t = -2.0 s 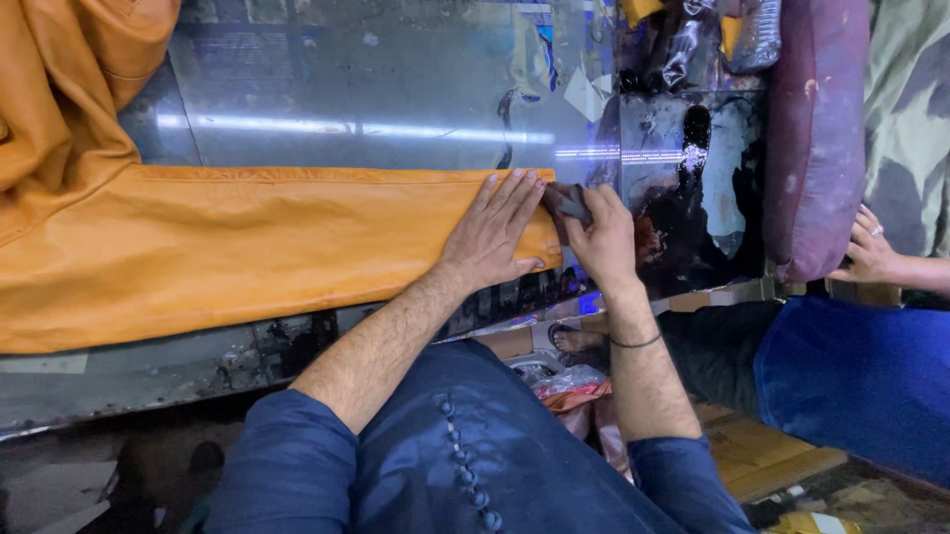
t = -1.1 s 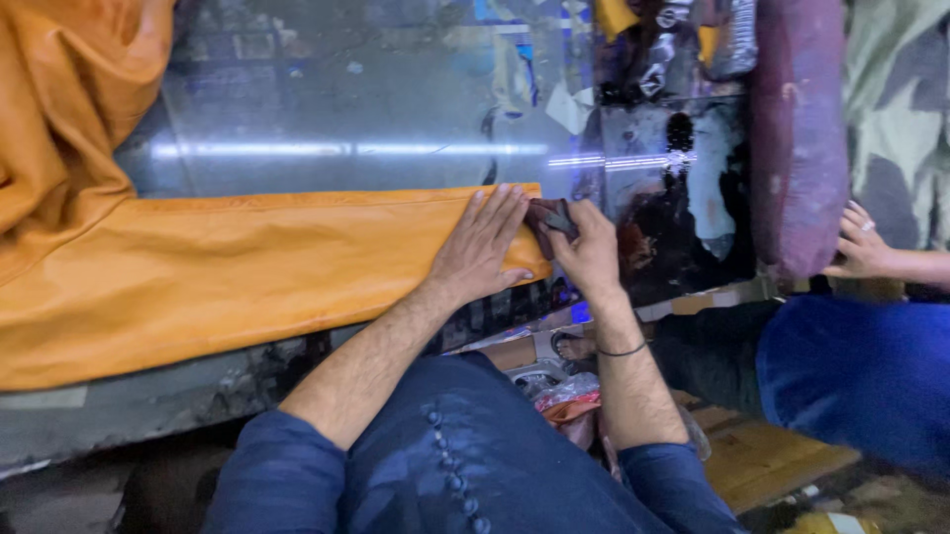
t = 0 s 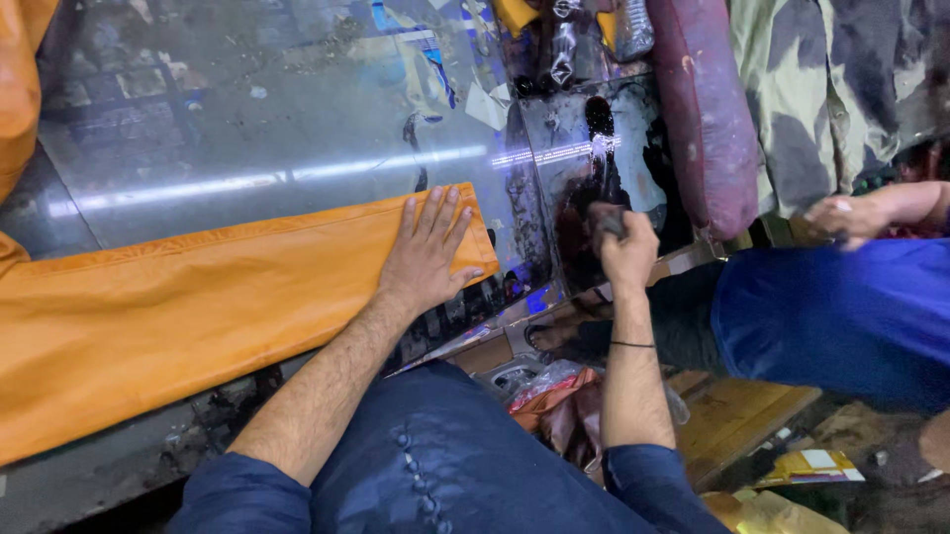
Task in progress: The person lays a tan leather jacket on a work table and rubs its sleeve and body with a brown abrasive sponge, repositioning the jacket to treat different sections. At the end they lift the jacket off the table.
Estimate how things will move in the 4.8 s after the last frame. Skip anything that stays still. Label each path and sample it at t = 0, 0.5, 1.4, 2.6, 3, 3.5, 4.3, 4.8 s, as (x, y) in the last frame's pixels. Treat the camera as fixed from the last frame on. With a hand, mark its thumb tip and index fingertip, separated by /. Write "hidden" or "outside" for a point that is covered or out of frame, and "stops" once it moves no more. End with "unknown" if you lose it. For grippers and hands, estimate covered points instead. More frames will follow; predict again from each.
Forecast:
tan leather jacket: (148, 319) (108, 310) (4, 304) outside outside outside outside outside
brown abrasive sponge: (606, 223) (580, 223) (522, 250) (398, 255) (453, 211) (388, 228) (363, 273) (312, 249)
left hand: (478, 273)/(465, 207) (477, 272)/(465, 207) (407, 303)/(379, 229) (324, 339)/(292, 252) (327, 337)/(293, 251) (328, 339)/(291, 248) (227, 242)/(207, 189) (228, 236)/(187, 172)
right hand: (610, 220)/(618, 218) (590, 237)/(580, 220) (519, 258)/(529, 256) (403, 256)/(409, 241) (435, 225)/(441, 217) (393, 241)/(386, 215) (369, 292)/(364, 264) (304, 274)/(289, 243)

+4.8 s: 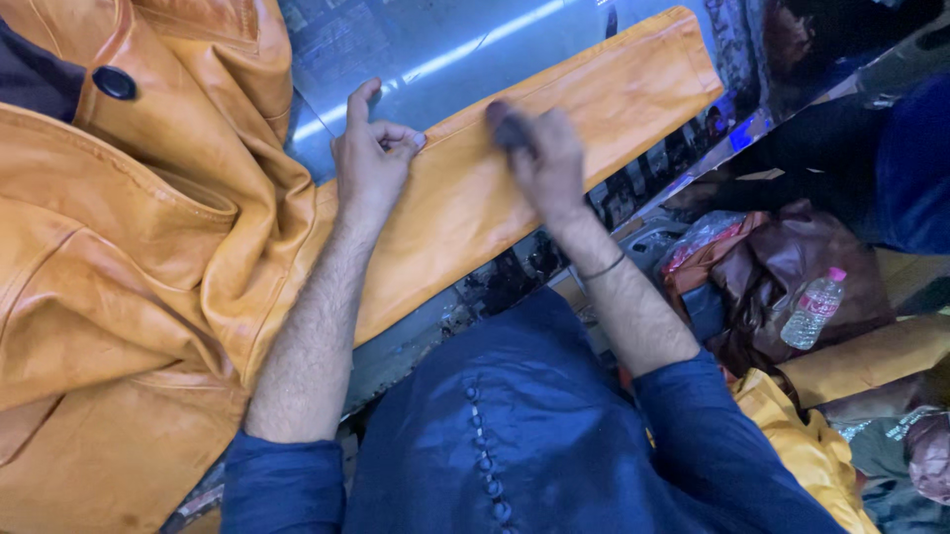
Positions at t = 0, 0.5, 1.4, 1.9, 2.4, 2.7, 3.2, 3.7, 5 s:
tan leather jacket: (215, 237) (219, 244) (200, 261) (175, 255) (189, 244) (176, 253) (132, 269) (134, 265) (143, 300)
brown abrasive sponge: (509, 129) (469, 179) (522, 173) (383, 234) (599, 85) (465, 168) (352, 223) (328, 248) (325, 270)
left hand: (419, 139)/(374, 81) (424, 138)/(375, 78) (374, 206)/(354, 170) (340, 183)/(333, 161) (337, 186)/(323, 151) (325, 201)/(331, 163) (310, 210)/(298, 177) (295, 196)/(289, 191) (270, 296)/(223, 286)
right hand: (503, 157)/(491, 128) (500, 167)/(484, 144) (532, 191)/(521, 169) (425, 216)/(391, 193) (559, 83)/(558, 104) (504, 156)/(481, 151) (379, 213)/(346, 205) (349, 239)/(324, 231) (342, 276)/(310, 271)

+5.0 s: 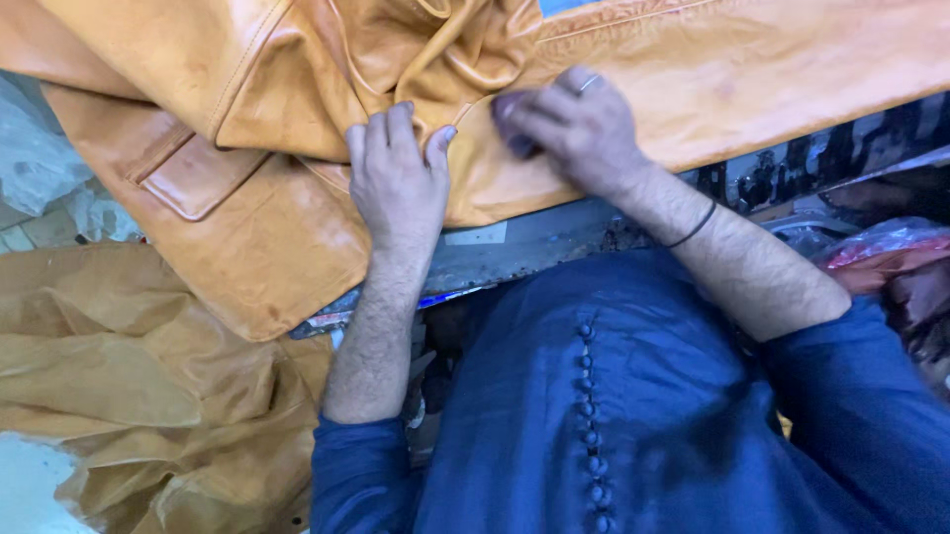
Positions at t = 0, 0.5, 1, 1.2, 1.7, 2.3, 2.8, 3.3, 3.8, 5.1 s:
tan leather jacket: (341, 96) (330, 92) (341, 117) (331, 116) (336, 110) (339, 93) (341, 93) (408, 118) (421, 120) (417, 141)
brown abrasive sponge: (515, 123) (468, 140) (475, 197) (472, 154) (465, 167) (497, 113) (575, 69) (555, 117) (561, 131) (705, 7)
left hand: (451, 135)/(414, 108) (418, 116)/(408, 110) (424, 152)/(406, 149) (416, 138)/(401, 142) (412, 138)/(408, 144) (427, 111)/(415, 121) (425, 140)/(409, 143) (524, 203)/(441, 197) (508, 195)/(448, 184) (572, 81)/(563, 39)
right hand: (528, 136)/(502, 118) (497, 156)/(465, 140) (515, 180)/(485, 164) (499, 158)/(472, 143) (494, 169)/(467, 152) (498, 135)/(496, 107) (581, 89)/(576, 52) (585, 100)/(555, 79) (584, 131)/(540, 152) outside

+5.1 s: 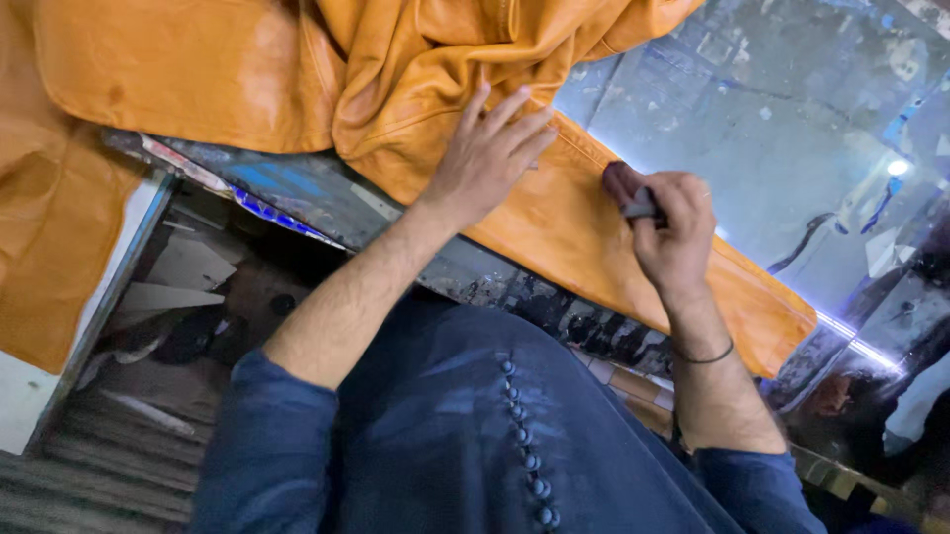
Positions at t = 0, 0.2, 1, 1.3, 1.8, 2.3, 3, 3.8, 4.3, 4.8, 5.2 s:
tan leather jacket: (401, 96) (394, 88) (398, 73) (396, 78) (399, 52) (397, 46) (429, 54) (421, 63) (434, 76) (448, 99) (447, 101)
brown abrasive sponge: (629, 193) (571, 232) (598, 244) (552, 272) (621, 233) (562, 239) (749, 289) (578, 281) (727, 312) (649, 301) (726, 321)
left hand: (533, 164)/(549, 132) (539, 148)/(547, 121) (559, 152)/(558, 129) (564, 173)/(562, 140) (567, 168)/(567, 144) (562, 165)/(563, 143) (539, 188)/(560, 172) (620, 195)/(622, 175) (631, 229)/(644, 192) (646, 218)/(641, 200) (647, 219)/(646, 198)
right hand: (647, 201)/(645, 179) (593, 248)/(581, 222) (609, 267)/(595, 234) (593, 295)/(580, 266) (597, 259)/(597, 224) (603, 267)/(595, 237) (746, 308)/(756, 278) (616, 293)/(602, 268) (733, 326)/(722, 300) (664, 319)/(650, 295) (739, 336)/(723, 311)

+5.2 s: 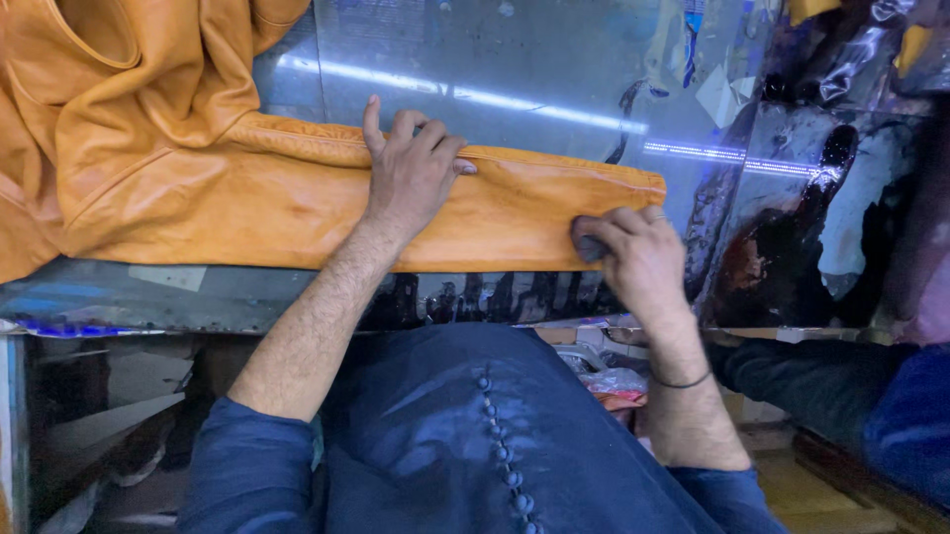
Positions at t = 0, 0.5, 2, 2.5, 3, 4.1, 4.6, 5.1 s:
tan leather jacket: (171, 148) (189, 143) (196, 60) (70, 65) (86, 73) (105, 55) (70, 71) (29, 74)
brown abrasive sponge: (589, 239) (558, 204) (589, 333) (577, 316) (575, 317) (537, 274) (516, 303) (523, 351)
left hand: (471, 168)/(459, 147) (449, 228)/(444, 185) (579, 261)/(586, 216) (521, 304)/(543, 249) (518, 302)/(522, 287) (473, 261)/(478, 236) (414, 340)/(401, 277) (381, 320)/(397, 296)
right hand: (609, 248)/(580, 230) (562, 219)/(568, 182) (590, 351)/(590, 319) (586, 314)/(591, 282) (597, 321)/(581, 291) (569, 247)/(547, 229) (528, 299)/(506, 283) (537, 328)/(520, 305)

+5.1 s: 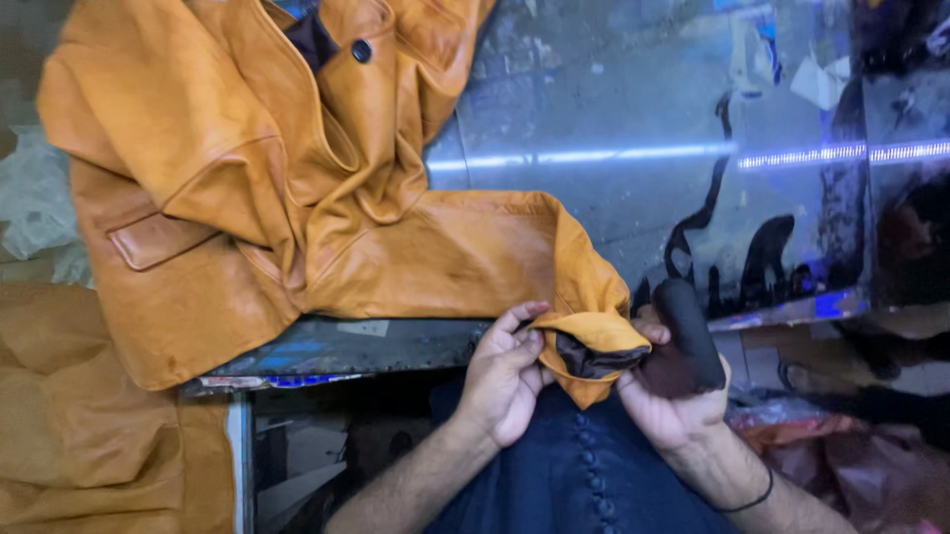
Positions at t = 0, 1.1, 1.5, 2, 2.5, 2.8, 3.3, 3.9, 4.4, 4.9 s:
tan leather jacket: (304, 185) (308, 204) (319, 197) (361, 196) (373, 225) (382, 224) (408, 220) (434, 231) (430, 238) (426, 248)
brown abrasive sponge: (683, 341) (660, 317) (753, 299) (775, 306) (782, 229) (810, 226) (809, 262) (806, 265) (740, 284) (734, 178)
left hand: (538, 335)/(548, 314) (556, 316)/(567, 319) (601, 309)/(619, 284) (637, 293)/(625, 255) (655, 280)/(669, 263) (666, 259)/(677, 250) (701, 261)/(706, 246) (664, 224)/(710, 209) (651, 211)/(711, 197) (656, 243)/(706, 231)
right hand: (691, 318)/(669, 297) (664, 306)/(642, 312) (759, 271)/(744, 278) (781, 290)/(753, 298) (773, 204)/(759, 214) (834, 214)/(790, 204) (817, 247)/(774, 231) (797, 275)/(799, 251) (758, 290)/(743, 260) (727, 183)/(739, 173)

